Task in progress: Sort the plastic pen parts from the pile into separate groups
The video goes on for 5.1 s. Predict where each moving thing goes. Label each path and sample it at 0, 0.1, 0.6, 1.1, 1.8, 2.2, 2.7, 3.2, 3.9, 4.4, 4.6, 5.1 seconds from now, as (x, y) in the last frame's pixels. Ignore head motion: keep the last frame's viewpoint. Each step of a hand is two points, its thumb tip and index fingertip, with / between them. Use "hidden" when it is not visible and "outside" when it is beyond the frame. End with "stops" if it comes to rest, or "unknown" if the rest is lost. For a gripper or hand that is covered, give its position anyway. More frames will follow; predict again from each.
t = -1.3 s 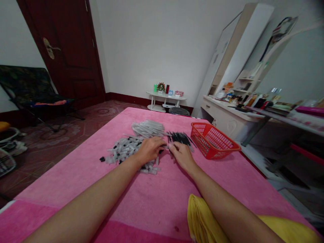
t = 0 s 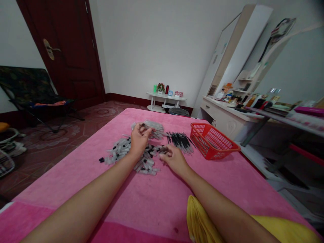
translucent pen barrel: (165, 150) (169, 146) (176, 142) (172, 149) (169, 153) (171, 147) (171, 146) (171, 145) (170, 138) hidden hidden hidden
clear pen cap with black end: (143, 128) (143, 129) (144, 130) (144, 130) (144, 130) (144, 131) (147, 131) (150, 135) (163, 129) hidden hidden hidden
left hand: (152, 129)/(148, 127) (152, 128)/(148, 127) (153, 129)/(149, 128) (153, 129)/(149, 129) (152, 130)/(149, 129) (152, 129)/(149, 129) (155, 131)/(151, 131) (157, 133)/(152, 133) (161, 134)/(161, 136) (132, 137)/(135, 136) (132, 138)/(135, 137) (133, 140)/(136, 138)
right hand: (160, 156)/(161, 154) (164, 150)/(166, 147) (172, 142)/(174, 143) (166, 150)/(169, 151) (166, 158)/(164, 156) (169, 151)/(168, 149) (168, 149)/(168, 147) (173, 146)/(170, 146) (174, 143)/(174, 147) (208, 131)/(210, 131) (195, 134)/(194, 133) (180, 152)/(182, 152)

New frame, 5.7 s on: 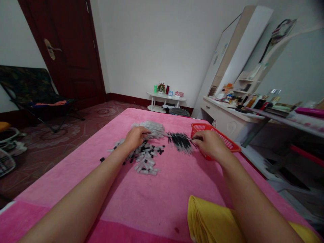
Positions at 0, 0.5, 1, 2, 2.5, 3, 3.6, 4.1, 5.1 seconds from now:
translucent pen barrel: (148, 132) (154, 136) (161, 136) (156, 138) (159, 136) stops
black ink refill: (191, 141) (180, 142) (173, 137) hidden hidden hidden hidden hidden hidden
left hand: (145, 136)/(151, 133) (152, 139)/(158, 136) (154, 139)/(162, 136) (151, 139)/(158, 135) (152, 141)/(159, 137) stops
right hand: (195, 141)/(193, 142) (190, 144)/(187, 145) (176, 141)/(176, 135) (168, 152)/(164, 149) (170, 135)/(172, 134) (168, 141)/(168, 139) (169, 141)/(167, 139) (168, 141)/(167, 139) (167, 139)/(167, 145)

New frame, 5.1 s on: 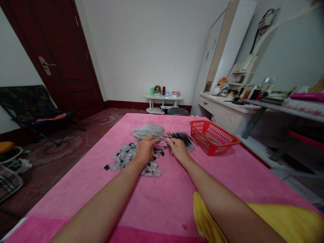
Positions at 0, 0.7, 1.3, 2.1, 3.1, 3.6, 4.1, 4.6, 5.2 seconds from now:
right hand: (167, 140)/(168, 146) (167, 139)/(168, 147) (163, 150)/(163, 150) (170, 144)/(166, 141) (168, 141)/(169, 140) (167, 143)/(168, 140) (168, 143)/(168, 141) (168, 143)/(168, 141) (168, 140)/(168, 147)

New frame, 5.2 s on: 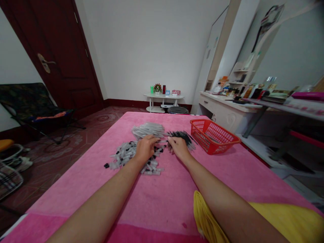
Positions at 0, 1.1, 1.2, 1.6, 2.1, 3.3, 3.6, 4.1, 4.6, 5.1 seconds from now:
translucent pen barrel: (161, 139) (162, 139) (162, 139) (162, 139) (161, 150) (166, 146) (167, 144) (169, 140) (171, 136) (169, 138)
left hand: (155, 143)/(162, 140) (153, 143)/(161, 140) (154, 143)/(161, 140) (154, 143)/(161, 140) (151, 140)/(156, 136) (150, 132)/(148, 130) (149, 131)/(146, 130) (148, 131)/(144, 130) (149, 131)/(145, 130) (152, 131)/(148, 131)
right hand: (168, 138)/(168, 145) (166, 139)/(168, 145) (167, 138)/(168, 146) (166, 140)/(168, 144) (155, 157)/(158, 157) (165, 150)/(161, 144) (161, 154)/(158, 149) (167, 142)/(163, 141) (169, 138)/(172, 136) (166, 138)/(169, 137)

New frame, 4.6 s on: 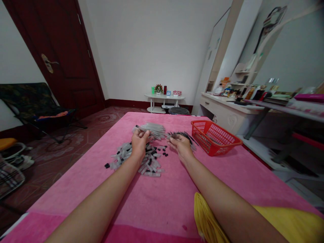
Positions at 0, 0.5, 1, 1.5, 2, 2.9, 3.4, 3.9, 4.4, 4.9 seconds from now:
translucent pen barrel: (172, 137) (170, 139) (169, 138) (167, 139) (197, 122) hidden hidden hidden hidden hidden
clear pen cap with black end: (141, 129) (143, 130) (149, 134) (155, 136) (186, 118) hidden hidden hidden hidden hidden
black ink refill: hidden hidden hidden hidden hidden hidden hidden (191, 135) (188, 136) (180, 138)
left hand: (150, 131)/(146, 130) (153, 131)/(149, 132) (156, 132)/(152, 134) (159, 135)/(155, 135) (152, 133)/(152, 131) (151, 145)/(154, 142) (150, 143)/(155, 140) (147, 142)/(153, 138) (148, 141)/(153, 137) (152, 142)/(158, 140)
right hand: (170, 139)/(173, 137) (167, 139)/(170, 138) (168, 140)/(166, 138) (168, 142)/(167, 141) (198, 125)/(197, 123) (178, 148)/(181, 146) (181, 147)/(183, 146) (197, 135)/(195, 134) (196, 136)/(194, 136) (190, 137)/(189, 137)

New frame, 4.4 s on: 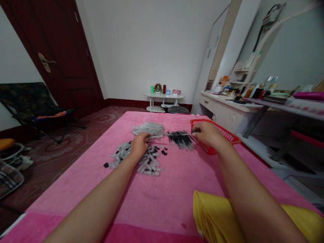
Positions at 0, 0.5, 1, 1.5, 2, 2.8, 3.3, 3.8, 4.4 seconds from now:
translucent pen barrel: (154, 136) (159, 137) (147, 128) (149, 134) (160, 137) stops
black ink refill: (186, 134) (178, 137) hidden hidden hidden hidden hidden hidden hidden
left hand: (146, 140)/(151, 136) (151, 141)/(156, 139) (146, 135)/(149, 131) (149, 138)/(153, 135) (152, 142)/(157, 139) stops
right hand: (195, 134)/(193, 134) (189, 136)/(187, 135) (168, 146)/(167, 144) (169, 146)/(166, 145) (171, 135)/(172, 134) (172, 136)/(173, 136) (171, 139)/(169, 136) stops

